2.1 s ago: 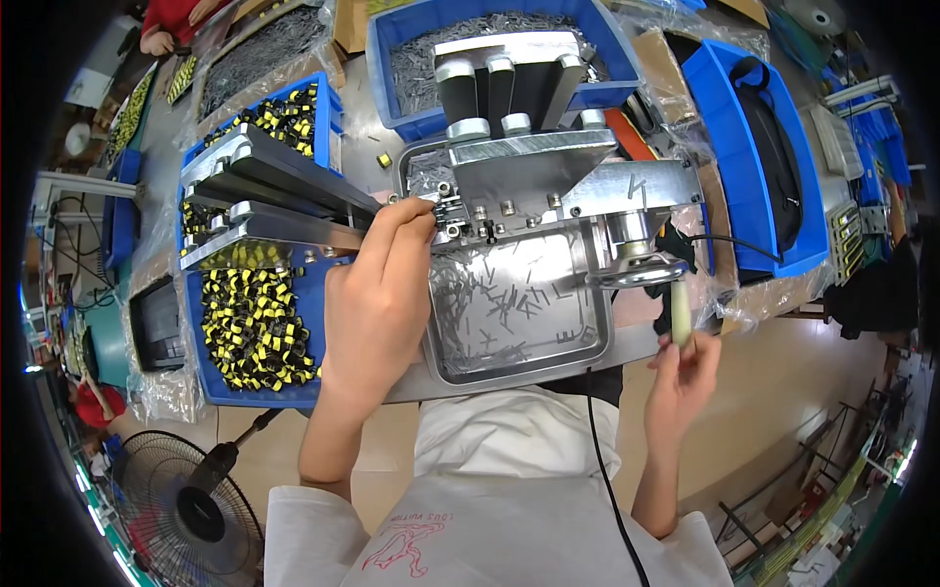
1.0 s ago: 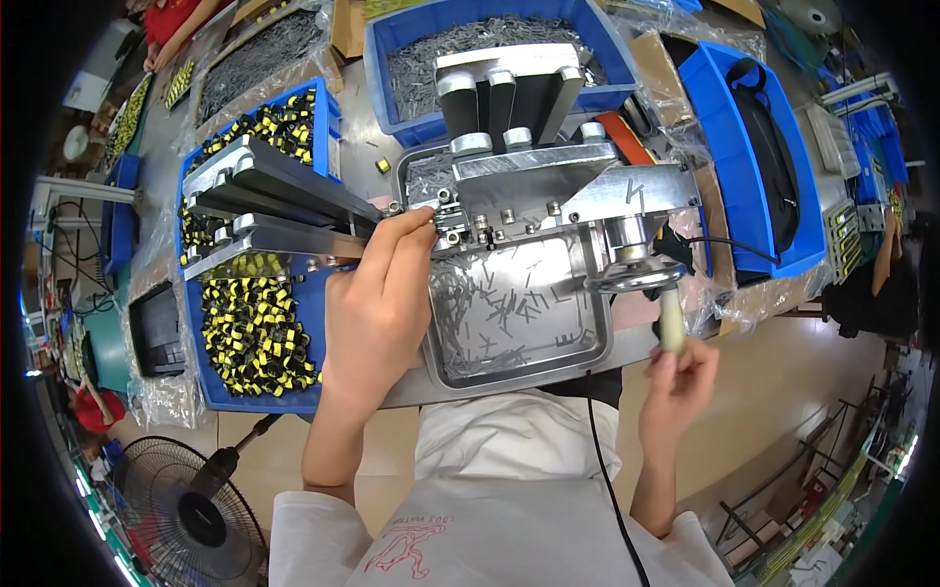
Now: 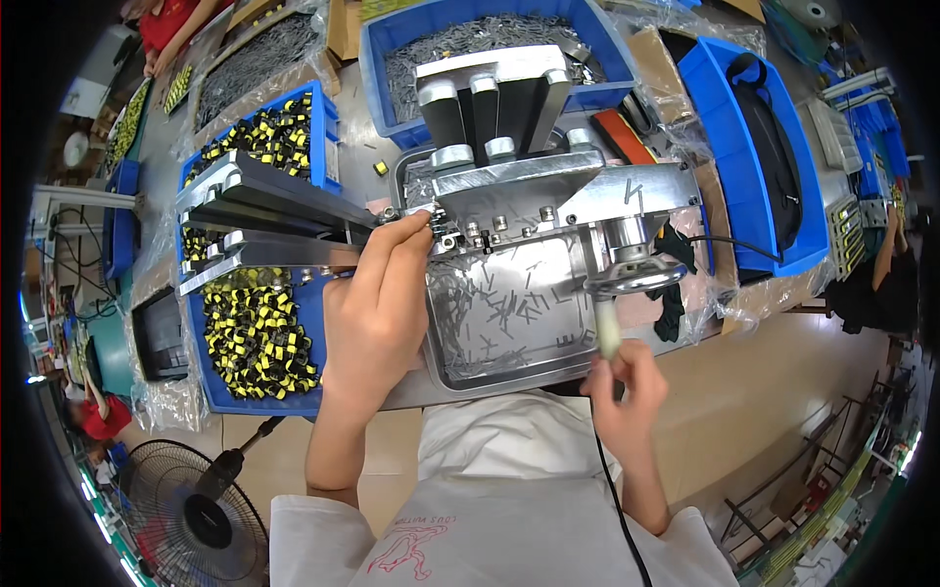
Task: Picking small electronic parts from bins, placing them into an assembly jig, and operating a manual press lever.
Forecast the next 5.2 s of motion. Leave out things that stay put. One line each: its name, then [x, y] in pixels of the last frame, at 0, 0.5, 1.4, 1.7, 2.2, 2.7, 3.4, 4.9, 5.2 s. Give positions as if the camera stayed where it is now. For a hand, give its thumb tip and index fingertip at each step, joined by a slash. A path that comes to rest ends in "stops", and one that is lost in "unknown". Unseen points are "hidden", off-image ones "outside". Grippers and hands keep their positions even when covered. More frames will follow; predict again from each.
cream press crank handle: [608, 327] [676, 314] [674, 303] [646, 307] [626, 310] [625, 307] [618, 336] stops
left hand: [419, 253]/[422, 238] [417, 253]/[420, 240] [413, 257]/[421, 236] [415, 263]/[419, 235] [430, 277]/[432, 253] [448, 276]/[442, 267] [424, 271]/[427, 228] [247, 276]/[231, 255] [198, 190]/[185, 168]
right hand: [606, 359]/[617, 364] [654, 344]/[666, 353] [663, 333]/[672, 339] [641, 325]/[648, 327] [620, 331]/[628, 321] [628, 327]/[632, 319] [607, 332]/[626, 308] [649, 337]/[656, 318] [603, 348]/[614, 321]

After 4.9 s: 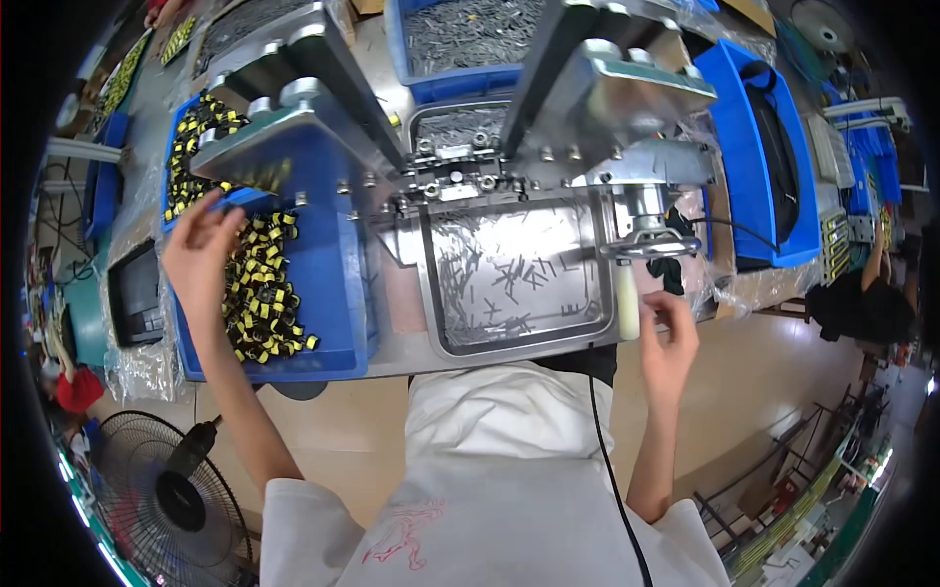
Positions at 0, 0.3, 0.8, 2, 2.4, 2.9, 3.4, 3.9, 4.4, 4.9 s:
small yellow and black transformer: hidden hidden hidden [287, 259] [426, 320] [500, 352] [506, 358] [493, 348] [455, 334] [462, 333]
left hand: [239, 222]/[223, 199] [196, 129]/[185, 105] [202, 162]/[195, 141] [288, 279]/[275, 246] [413, 335]/[408, 303] [482, 359]/[486, 337] [487, 363]/[490, 346] [484, 358]/[477, 346] [446, 337]/[439, 328] [454, 346]/[442, 329]
right hand: [651, 313]/[659, 295] [602, 322]/[616, 295] [602, 319]/[611, 304] [538, 369]/[535, 360] [503, 353]/[503, 338] [532, 349]/[530, 340] [535, 356]/[532, 346] [539, 345]/[540, 320] [522, 341]/[515, 325] [525, 339]/[518, 317]

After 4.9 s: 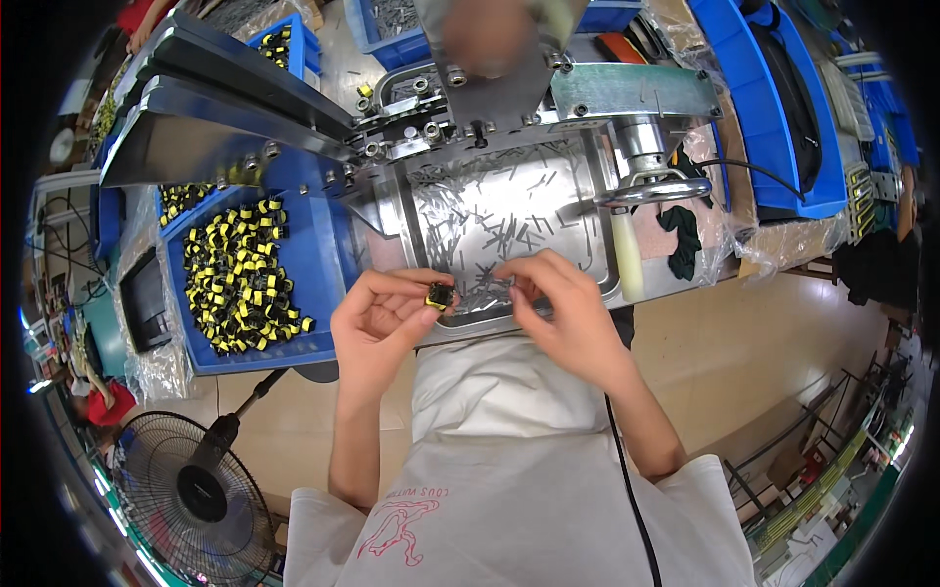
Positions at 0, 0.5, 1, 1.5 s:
small yellow and black transformer: [439, 296] [479, 314] stops
left hand: [431, 312]/[417, 294] [469, 336]/[459, 307] [476, 334]/[467, 303] [475, 333]/[461, 317]
right hand: [517, 300]/[506, 276] [491, 338]/[488, 289] stops

